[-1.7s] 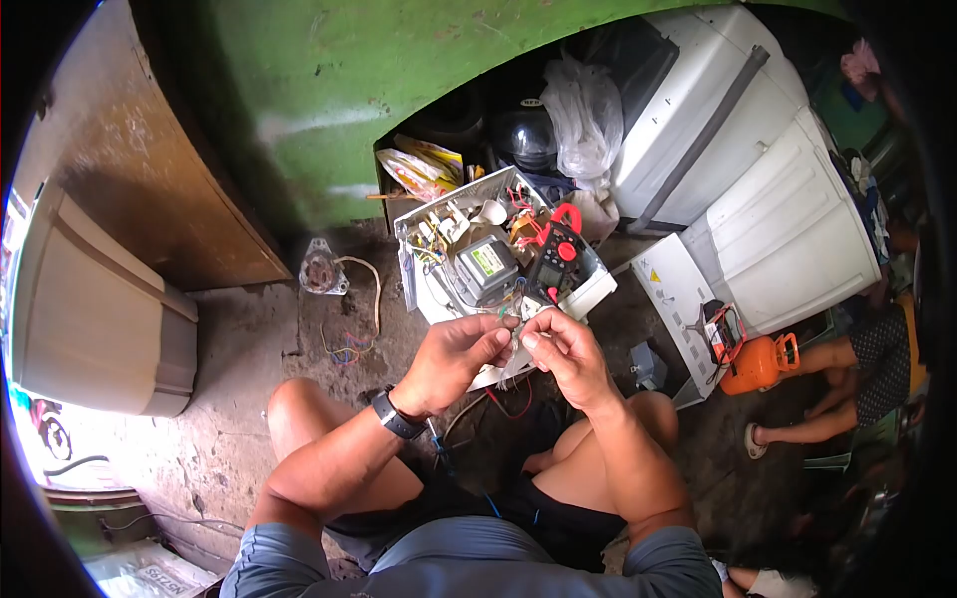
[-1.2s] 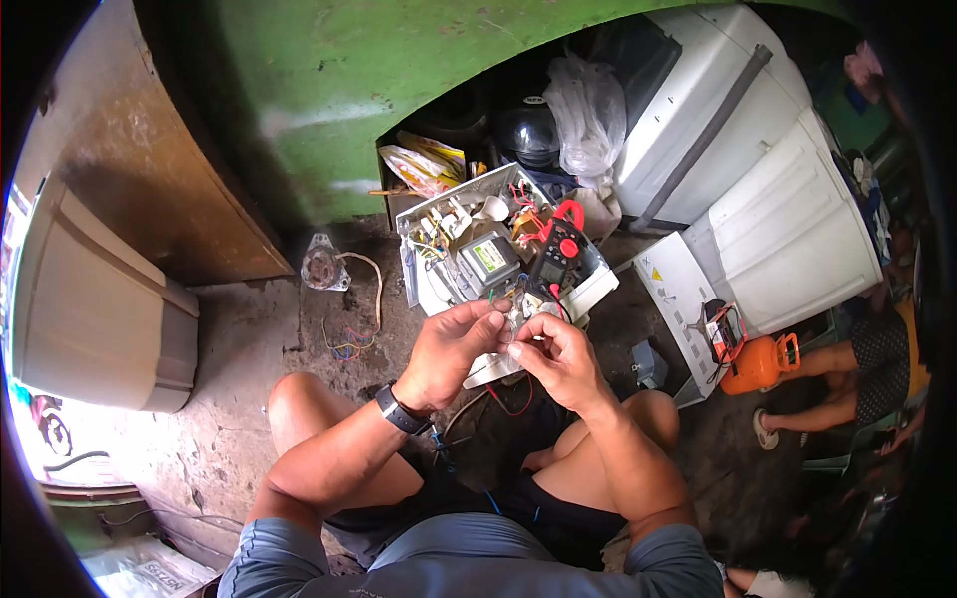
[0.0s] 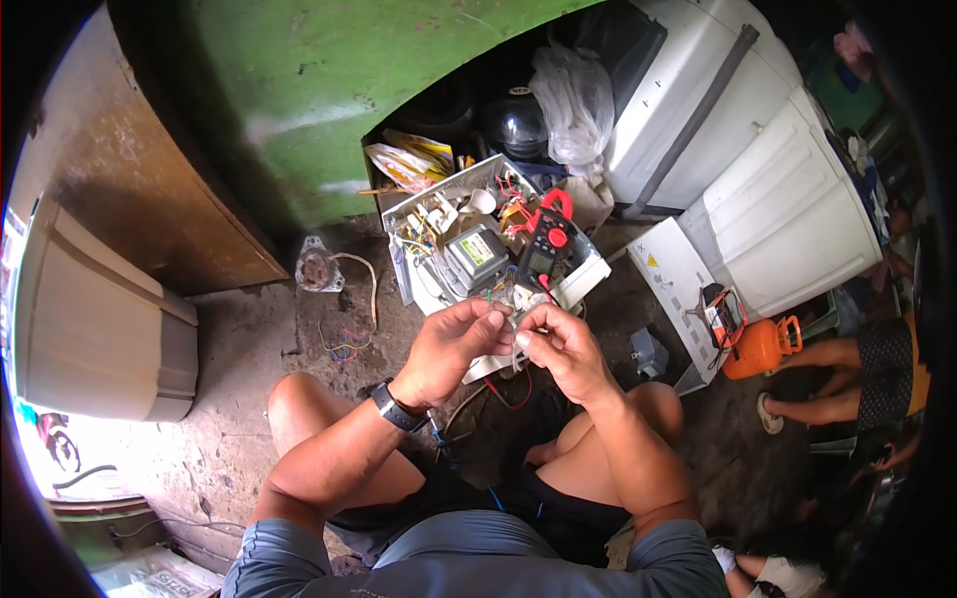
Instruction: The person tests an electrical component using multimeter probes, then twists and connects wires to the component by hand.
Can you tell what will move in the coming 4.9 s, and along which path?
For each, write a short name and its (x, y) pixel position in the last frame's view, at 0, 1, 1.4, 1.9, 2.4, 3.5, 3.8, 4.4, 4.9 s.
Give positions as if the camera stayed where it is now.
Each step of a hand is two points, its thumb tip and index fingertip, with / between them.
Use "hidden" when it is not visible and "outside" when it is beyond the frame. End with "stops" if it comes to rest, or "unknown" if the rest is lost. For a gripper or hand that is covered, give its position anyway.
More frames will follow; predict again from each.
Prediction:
short green wire: (490, 300) (506, 313) (506, 317) (508, 319) (506, 319) (498, 316) (491, 321) (501, 329) (502, 324)
left hand: (494, 318)/(508, 313) (504, 323)/(513, 326) (506, 325)/(513, 333) (507, 328)/(513, 334) (508, 331)/(513, 335) (504, 334)/(517, 319) (506, 330)/(512, 324) (502, 328)/(504, 323) (501, 322)/(504, 318)

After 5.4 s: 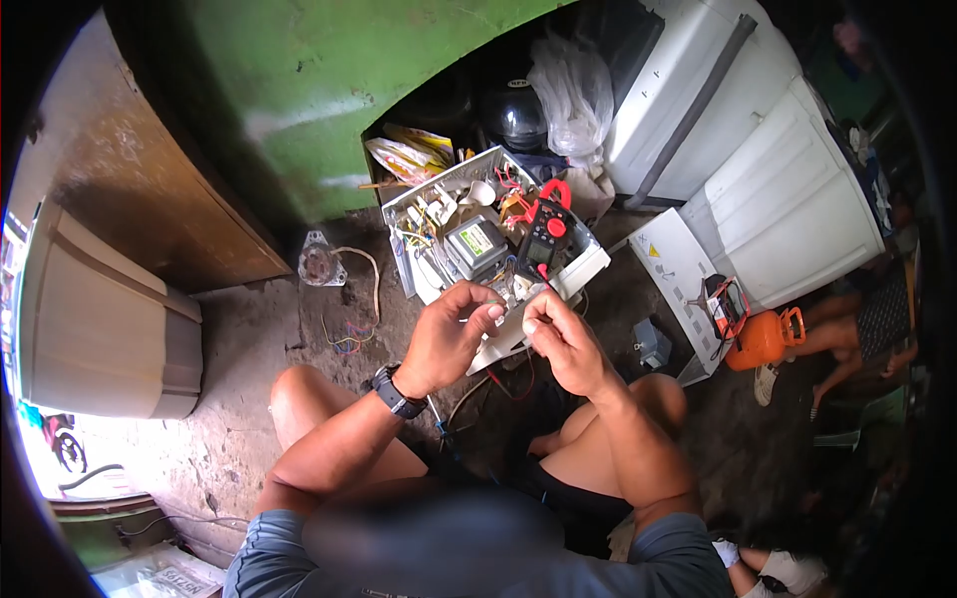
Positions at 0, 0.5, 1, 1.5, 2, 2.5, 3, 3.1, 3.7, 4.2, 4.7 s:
short green wire: (501, 308) (453, 275) (461, 309) (437, 305) (427, 290) (442, 288) (459, 294) (456, 293) (468, 293) stops
left hand: (498, 307)/(498, 305) (447, 273)/(453, 277) (450, 309)/(448, 307) (432, 306)/(430, 306) (424, 293)/(426, 295) (440, 290)/(444, 290) (451, 294)/(453, 292) (448, 291)/(451, 289) (461, 294)/(463, 296) stops
right hand: (529, 324)/(532, 329) (564, 295)/(546, 297) (497, 234)/(482, 230) (475, 231)/(472, 224) (445, 276)/(452, 244) (456, 309)/(451, 259) (477, 300)/(470, 269) (487, 300)/(471, 283) (487, 296)/(481, 265) (484, 309)/(481, 279) (496, 304)/(482, 288)

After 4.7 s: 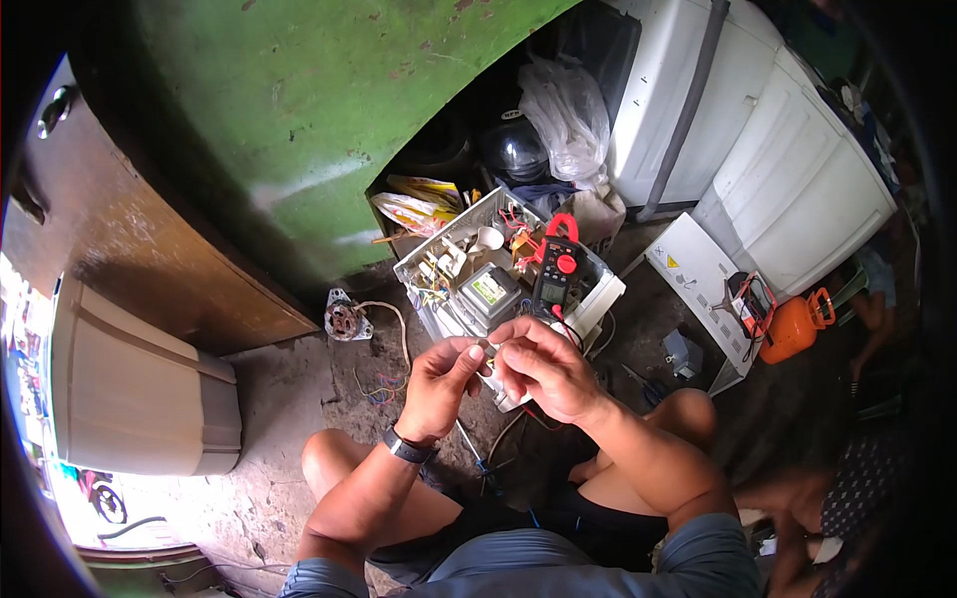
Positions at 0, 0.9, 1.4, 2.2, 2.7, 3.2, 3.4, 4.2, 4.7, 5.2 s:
short green wire: (483, 344) (488, 345) (495, 350) (499, 346) (500, 351) (500, 353) stops
left hand: (478, 350)/(485, 348) (479, 347)/(487, 346) (486, 348)/(492, 346) (493, 357)/(493, 349) (494, 358)/(493, 354) (495, 359)/(493, 360) stops
right hand: (508, 358)/(494, 344) (506, 358)/(504, 329) (512, 359)/(504, 341) (520, 348)/(508, 320) (516, 354)/(506, 329) (515, 357)/(510, 341) (529, 345)/(513, 330) (527, 352)/(513, 342) stops

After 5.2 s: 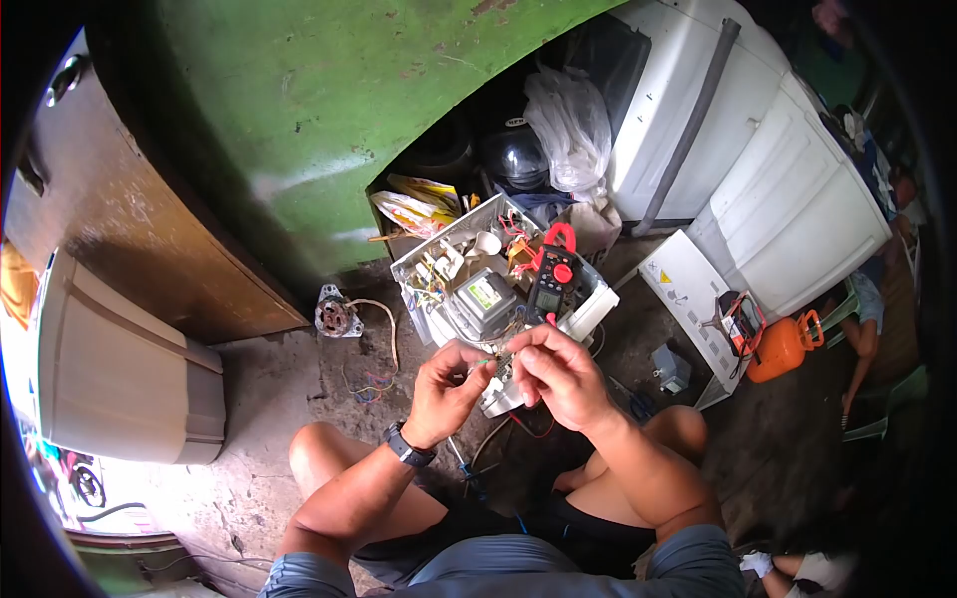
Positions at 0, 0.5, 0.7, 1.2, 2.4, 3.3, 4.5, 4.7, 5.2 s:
right hand: (523, 359)/(510, 345) (531, 354)/(516, 337) (515, 360)/(509, 324) (515, 358)/(504, 328) (515, 360)/(510, 324) (510, 364)/(503, 332) (513, 363)/(502, 342) stops

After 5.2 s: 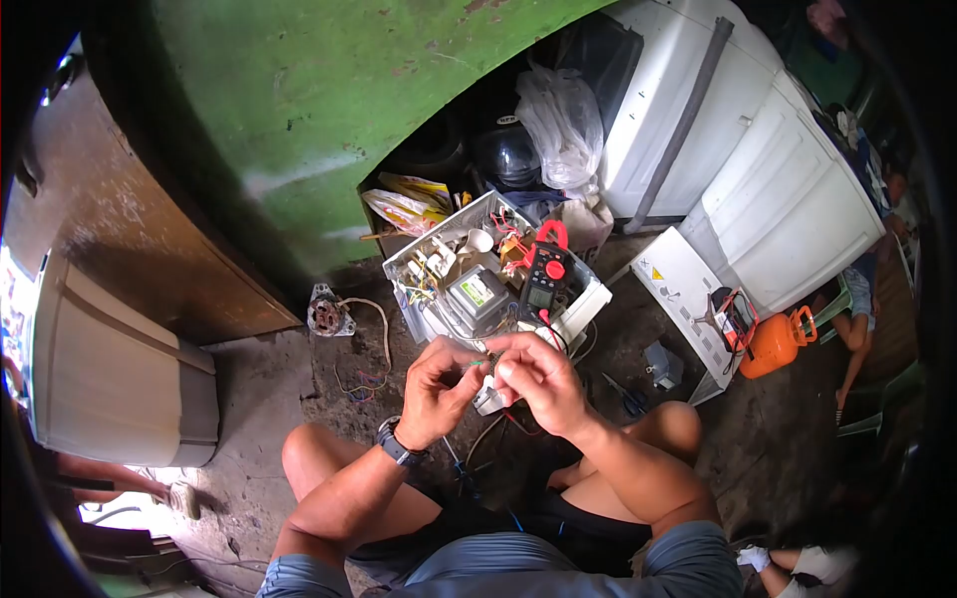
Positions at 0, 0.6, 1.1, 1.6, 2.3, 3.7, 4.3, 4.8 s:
short green wire: (480, 360) (487, 354) (483, 352) (481, 361) hidden (531, 336) (494, 361) (496, 365)
left hand: (483, 369)/(482, 364) (479, 361)/(483, 359) (475, 360)/(475, 358) (475, 372)/(477, 368) (432, 405)/(433, 401) (498, 329)/(501, 323) (487, 370)/(493, 351) (488, 374)/(494, 356)
right hand: (505, 367)/(492, 340) (530, 344)/(512, 328) (508, 363)/(504, 346) (497, 374)/(491, 347) (506, 376)/(508, 371) (541, 345)/(544, 343) (509, 365)/(510, 358) (511, 367)/(510, 360)

